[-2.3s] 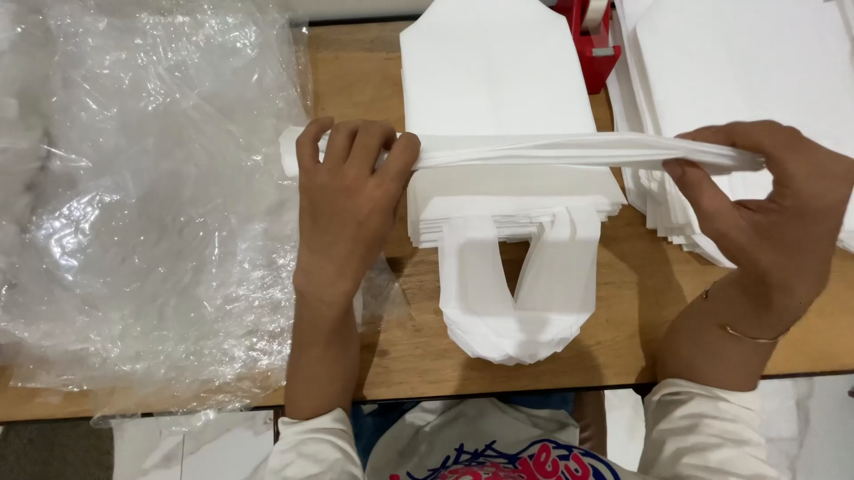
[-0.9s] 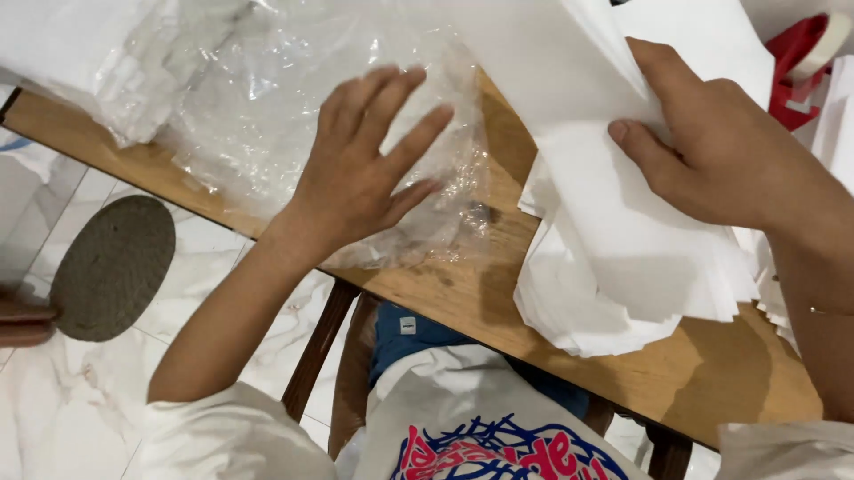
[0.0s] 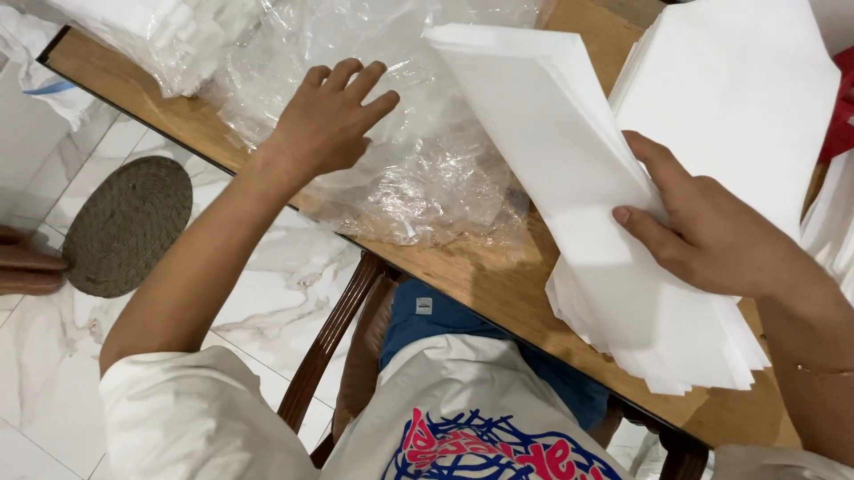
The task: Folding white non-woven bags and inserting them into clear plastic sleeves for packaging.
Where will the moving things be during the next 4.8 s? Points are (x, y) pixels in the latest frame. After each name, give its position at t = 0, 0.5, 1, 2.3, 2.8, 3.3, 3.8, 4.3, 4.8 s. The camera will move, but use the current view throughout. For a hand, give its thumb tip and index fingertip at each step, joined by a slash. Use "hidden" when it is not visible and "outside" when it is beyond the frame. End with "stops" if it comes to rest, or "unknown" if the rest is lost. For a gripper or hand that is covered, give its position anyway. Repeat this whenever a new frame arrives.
bundle of white non-woven bags: (594, 207) (567, 209) (463, 162) (392, 52) (391, 41) (391, 41) (429, 50) (419, 32) (423, 40)
clear plastic sleeve: (394, 113) (394, 109) (408, 98) (407, 96) (406, 90) (428, 85) (434, 86) (427, 79) (431, 87)
left hand: (362, 141)/(390, 97) (404, 97)/(398, 86) outside/(410, 29) (367, 184)/(384, 167) (306, 185)/(332, 149) (350, 234)/(358, 189) outside outside (323, 13)/outside
right hand: (626, 215)/(624, 141) (599, 226)/(588, 151) (488, 190)/(476, 97) (403, 153)/(411, 113) (457, 123)/(484, 63) (520, 210)/(484, 182) (518, 29)/(538, 22) (534, 27)/(534, 18) (540, 51)/(534, 37)

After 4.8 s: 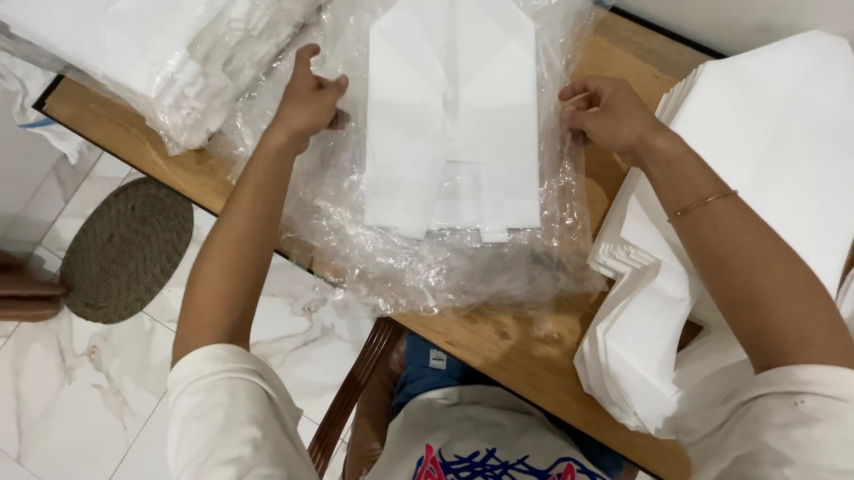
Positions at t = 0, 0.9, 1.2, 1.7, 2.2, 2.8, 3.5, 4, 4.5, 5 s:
bundle of white non-woven bags: (452, 120) (465, 191) (465, 191) (465, 191) (455, 145) (454, 125) stops
bundle of white non-woven bags: hidden hidden hidden hidden hidden hidden (776, 245) (783, 248) (843, 286) outside
clear plastic sleeve: (452, 147) (461, 184) (464, 187) (468, 179) (460, 172) (462, 153) stops
left hand: (341, 78)/(318, 52) (441, 296)/(444, 226) (434, 247)/(463, 237) (451, 255)/(451, 256) (436, 281)/(456, 271) (406, 290)/(452, 269) (701, 291)/(712, 253) (660, 264)/(690, 260) (781, 209)/(807, 210) outside
right hand: (569, 118)/(563, 102) (568, 237)/(560, 224) (586, 189)/(580, 185) (451, 267)/(453, 224) (468, 245)/(445, 211) (479, 242)/(446, 207) (827, 346)/(833, 310) (826, 352)/(821, 327) outside outside

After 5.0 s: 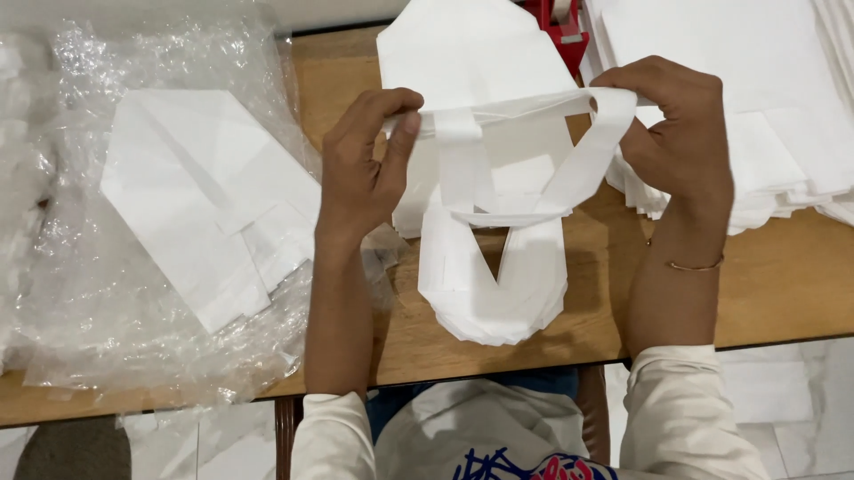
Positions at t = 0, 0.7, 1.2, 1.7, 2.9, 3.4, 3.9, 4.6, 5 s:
bundle of white non-woven bags: (504, 127) (494, 130) (490, 126) (467, 122) (521, 117) (473, 129) (460, 141) (474, 145) (546, 128)
left hand: (412, 117)/(418, 104) (390, 116)/(396, 106) (421, 174)/(423, 116) (394, 118)/(425, 131) (502, 209)/(553, 172) (507, 192)/(519, 175) (520, 176)/(517, 110) (497, 141)/(488, 140) (421, 128)/(407, 120)
right hand: (615, 109)/(594, 88) (632, 149)/(602, 88) (614, 114)/(588, 107) (559, 157)/(545, 136) (695, 30)/outside (602, 121)/(601, 60) (583, 171)/(563, 151) (569, 161)/(561, 149) (704, 118)/(730, 109)

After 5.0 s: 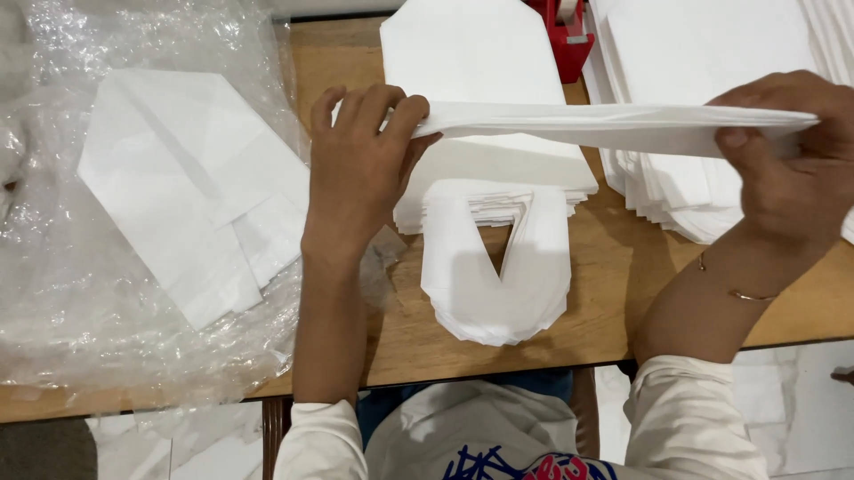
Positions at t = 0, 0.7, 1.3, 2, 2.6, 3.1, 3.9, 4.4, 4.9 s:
bundle of white non-woven bags: (560, 125) (525, 128) (468, 130) (446, 230) (384, 345) (302, 331) (170, 219) (173, 217) (161, 209)
clear plastic sleeve: (207, 211) (207, 211) (207, 211) (207, 211) (213, 252) (199, 249) (170, 241) (192, 231) (185, 225)
left hand: (430, 122)/(417, 112) (348, 159)/(392, 128) (379, 130)/(418, 131) (334, 320)/(303, 251) (189, 208)/(184, 217) unknown
right hand: (717, 120)/(744, 112) (685, 123)/(727, 83) (574, 140)/(548, 141) (453, 176)/(407, 108) (432, 298)/(358, 213) (343, 306)/(280, 247) (172, 189)/(200, 176) (291, 318)/(258, 257) (295, 233)/(269, 210)

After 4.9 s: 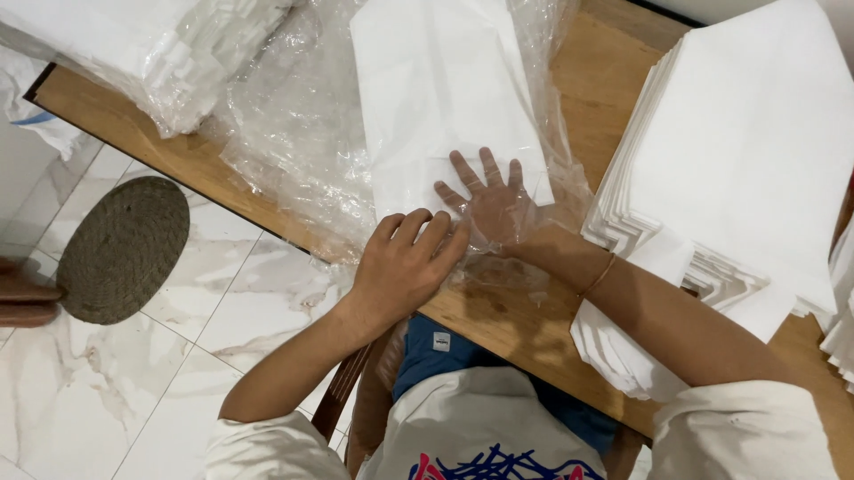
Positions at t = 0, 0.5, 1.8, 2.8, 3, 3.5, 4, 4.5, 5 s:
bundle of white non-woven bags: (447, 107) (445, 101) (435, 100) (452, 59) (454, 41) (450, 76) (453, 129) stops
clear plastic sleeve: (454, 131) (452, 132) (442, 132) (454, 101) (458, 90) (454, 114) (449, 181) (450, 184) (446, 161)
left hand: (456, 238)/(463, 226) (396, 243)/(421, 217) (353, 163)/(329, 123) (319, 52)/(314, 1) (314, 23)/outside (332, 90)/(317, 43) (342, 181)/(334, 159) (362, 203)/(342, 158) (372, 241)/(342, 167)
right hand: (512, 186)/(507, 154) (458, 213)/(443, 162) (481, 276)/(464, 232) (591, 41)/(588, 7) (606, 1)/outside (586, 52)/(588, 28) (475, 281)/(454, 272) (456, 234)/(458, 240) (481, 174)/(482, 181)

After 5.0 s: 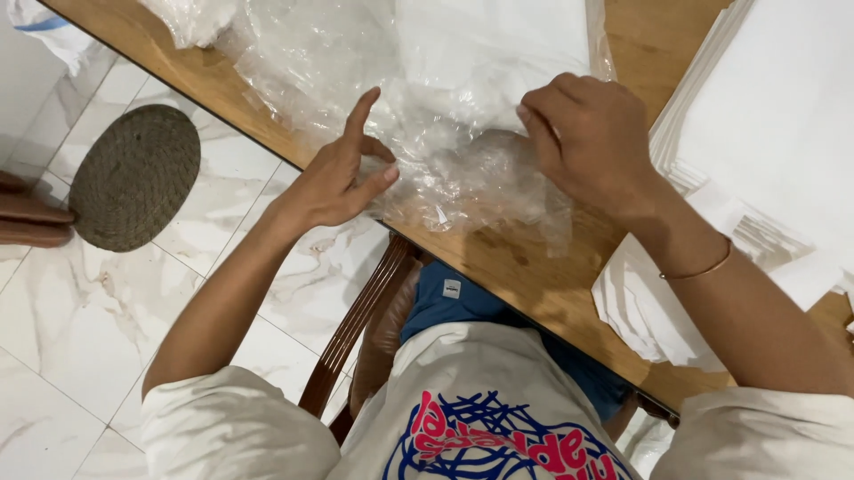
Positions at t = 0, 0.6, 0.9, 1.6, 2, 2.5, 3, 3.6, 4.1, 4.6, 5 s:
bundle of white non-woven bags: hidden hidden hidden hidden hidden hidden hidden (809, 151) (809, 151) outside outside
clear plastic sleeve: (491, 87) (499, 95) (502, 95) (518, 84) (511, 83) (505, 74) (497, 71) (517, 56) stops
left hand: (401, 173)/(373, 88) (458, 180)/(461, 116) (473, 206)/(505, 118) (498, 111)/(511, 108) (565, 144)/(562, 140) (534, 176)/(526, 169) (527, 182)/(521, 170) (769, 289)/(804, 236) (713, 206)/(741, 174) (818, 152)/(845, 146) outside
right hand: (528, 106)/(527, 115) (495, 187)/(501, 165) (566, 125)/(544, 105) (493, 191)/(489, 147) (495, 158)/(491, 118) (482, 154)/(468, 109) (485, 161)/(469, 108) (846, 242)/outside (815, 275)/outside outside outside

